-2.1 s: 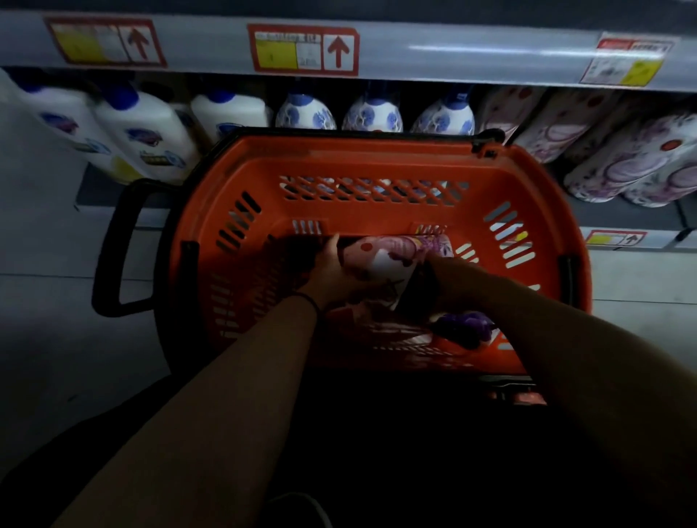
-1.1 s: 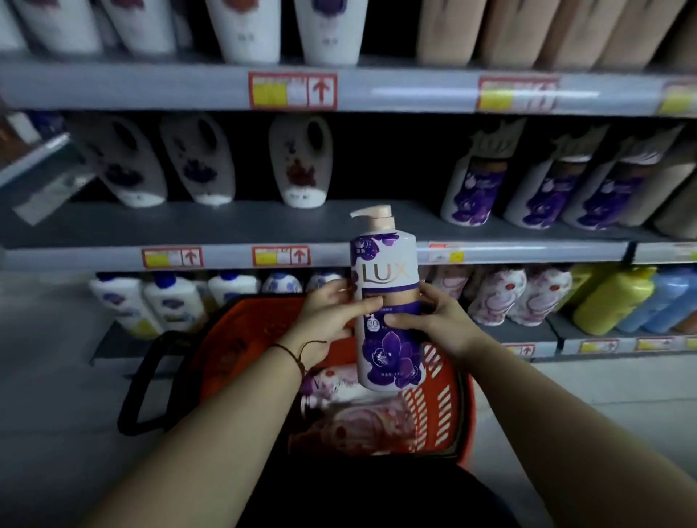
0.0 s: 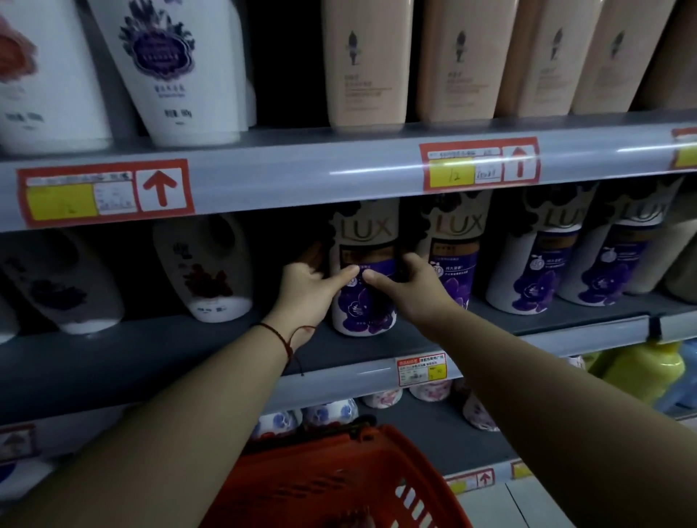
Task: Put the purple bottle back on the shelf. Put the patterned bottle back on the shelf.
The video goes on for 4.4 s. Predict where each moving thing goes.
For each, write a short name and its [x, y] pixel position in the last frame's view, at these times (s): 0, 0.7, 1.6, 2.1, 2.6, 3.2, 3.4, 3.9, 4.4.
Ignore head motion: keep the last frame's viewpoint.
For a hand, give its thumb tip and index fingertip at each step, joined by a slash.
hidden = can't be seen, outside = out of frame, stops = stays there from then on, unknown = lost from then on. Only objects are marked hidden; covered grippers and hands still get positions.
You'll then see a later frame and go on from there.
floral bottle with purple pump: outside outside outside outside outside outside outside [514, 495] [456, 419]
left hand: [356, 268]/[345, 250] [314, 360]/[306, 329] outside outside outside outside outside [501, 483]/[504, 479] [437, 403]/[435, 391]
right hand: [365, 276]/[376, 269] [360, 358]/[370, 330] outside outside outside outside outside [520, 503]/[512, 485] [457, 418]/[469, 401]

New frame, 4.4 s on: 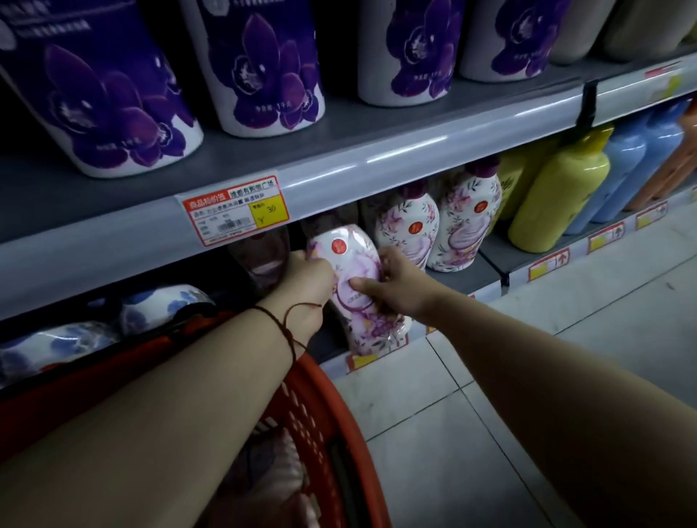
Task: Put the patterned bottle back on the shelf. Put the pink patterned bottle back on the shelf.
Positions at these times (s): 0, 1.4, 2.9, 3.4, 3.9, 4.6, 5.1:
floral bottle with purple pump: [356, 285] [345, 256] stops
floral bottle with pink pump: outside outside outside outside outside [325, 340] [275, 288]
left hand: [323, 270]/[324, 257] [143, 402]/[144, 373] unknown
right hand: [350, 283]/[368, 261] [224, 332]/[236, 288] outside outside outside [319, 337]/[317, 320] [275, 301]/[294, 271]

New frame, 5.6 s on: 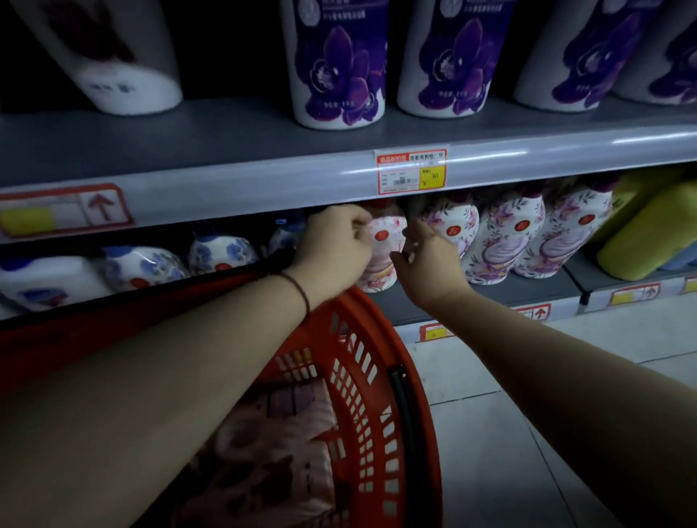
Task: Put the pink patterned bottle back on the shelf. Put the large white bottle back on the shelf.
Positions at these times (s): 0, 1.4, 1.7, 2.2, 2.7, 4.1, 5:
floral bottle with pink pump: [380, 250] [362, 243] stops
large white handled bottle with purple label: [278, 419] [255, 411] [240, 410] outside hidden [62, 34] [65, 20]
left hand: [363, 229]/[367, 218] [215, 453]/[226, 445] [199, 456]/[204, 442] outside unknown
right hand: [395, 254]/[404, 232] [256, 430]/[243, 390] [220, 441]/[210, 404] unknown

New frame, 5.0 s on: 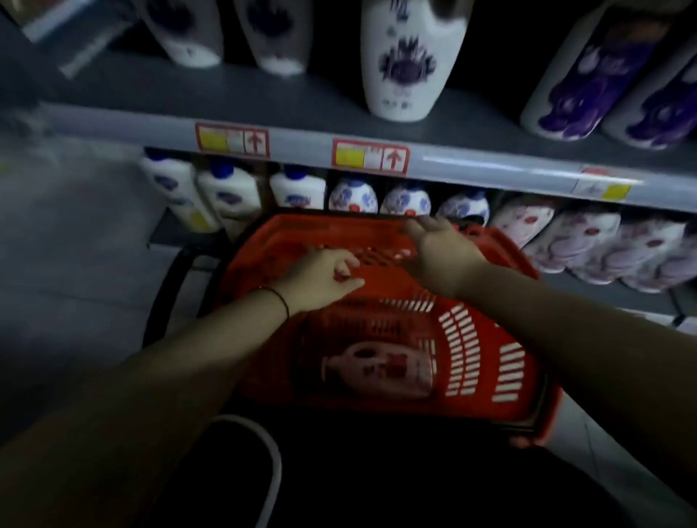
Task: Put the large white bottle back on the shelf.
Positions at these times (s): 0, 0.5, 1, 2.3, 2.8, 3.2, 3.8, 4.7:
large white handled bottle with purple label: [412, 49] [412, 49] [412, 49] [412, 49] [412, 49] [412, 49] [412, 49] [416, 35]
large white handled bottle with red label: [383, 369] [387, 364] [391, 360] [255, 72] outside outside outside outside

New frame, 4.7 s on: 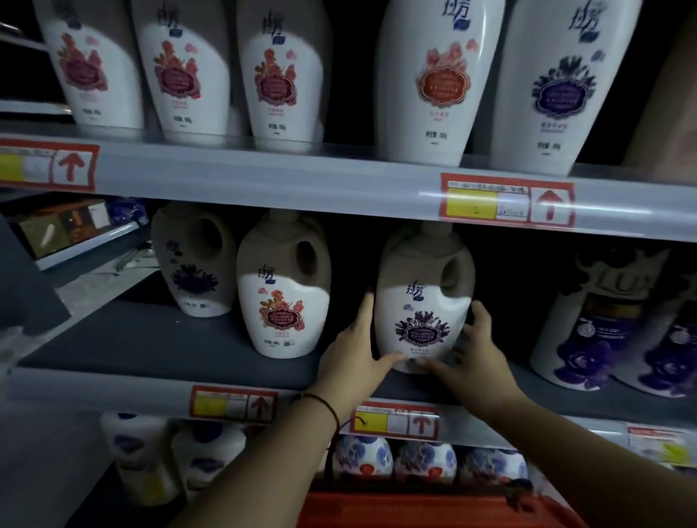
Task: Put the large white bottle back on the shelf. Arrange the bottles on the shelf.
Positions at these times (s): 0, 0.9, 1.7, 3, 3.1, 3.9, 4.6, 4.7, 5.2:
white pump bottle with orange label: [438, 65] [438, 65] [423, 60] stops
white pump bottle with purple label: [561, 76] [561, 76] [561, 76] [535, 78] [531, 79] [516, 88] stops
peach pump bottle: [667, 98] [667, 98] [667, 98] [667, 98] [667, 98] [696, 95] stops
left hand: [405, 352]/[367, 286] [529, 161]/[506, 157] [417, 133]/outside [535, 125]/[509, 21] [531, 130]/[502, 37] outside/[637, 71] outside outside outside
right hand: [418, 361]/[468, 297] [572, 218]/[572, 154] [422, 124]/[487, 22] [540, 132]/[616, 52] [539, 133]/[614, 54] outside outside outside outside

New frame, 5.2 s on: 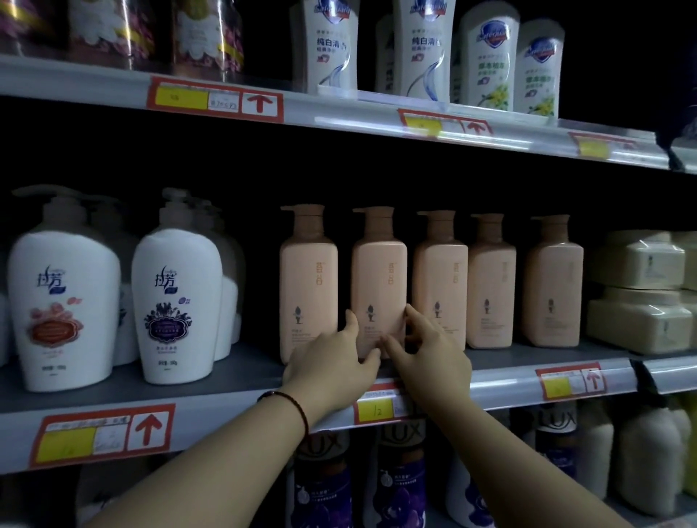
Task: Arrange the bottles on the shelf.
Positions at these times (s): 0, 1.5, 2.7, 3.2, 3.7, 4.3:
left hand: [380, 344]/[356, 300] [379, 341]/[381, 297] [378, 340]/[383, 302] [379, 340]/[384, 302] [380, 339]/[385, 301] [379, 340]/[377, 302]
right hand: [384, 331]/[407, 295] [415, 327]/[465, 291] [467, 320]/[509, 274] [473, 322]/[529, 277] [433, 318]/[462, 303] [453, 307]/[482, 285]

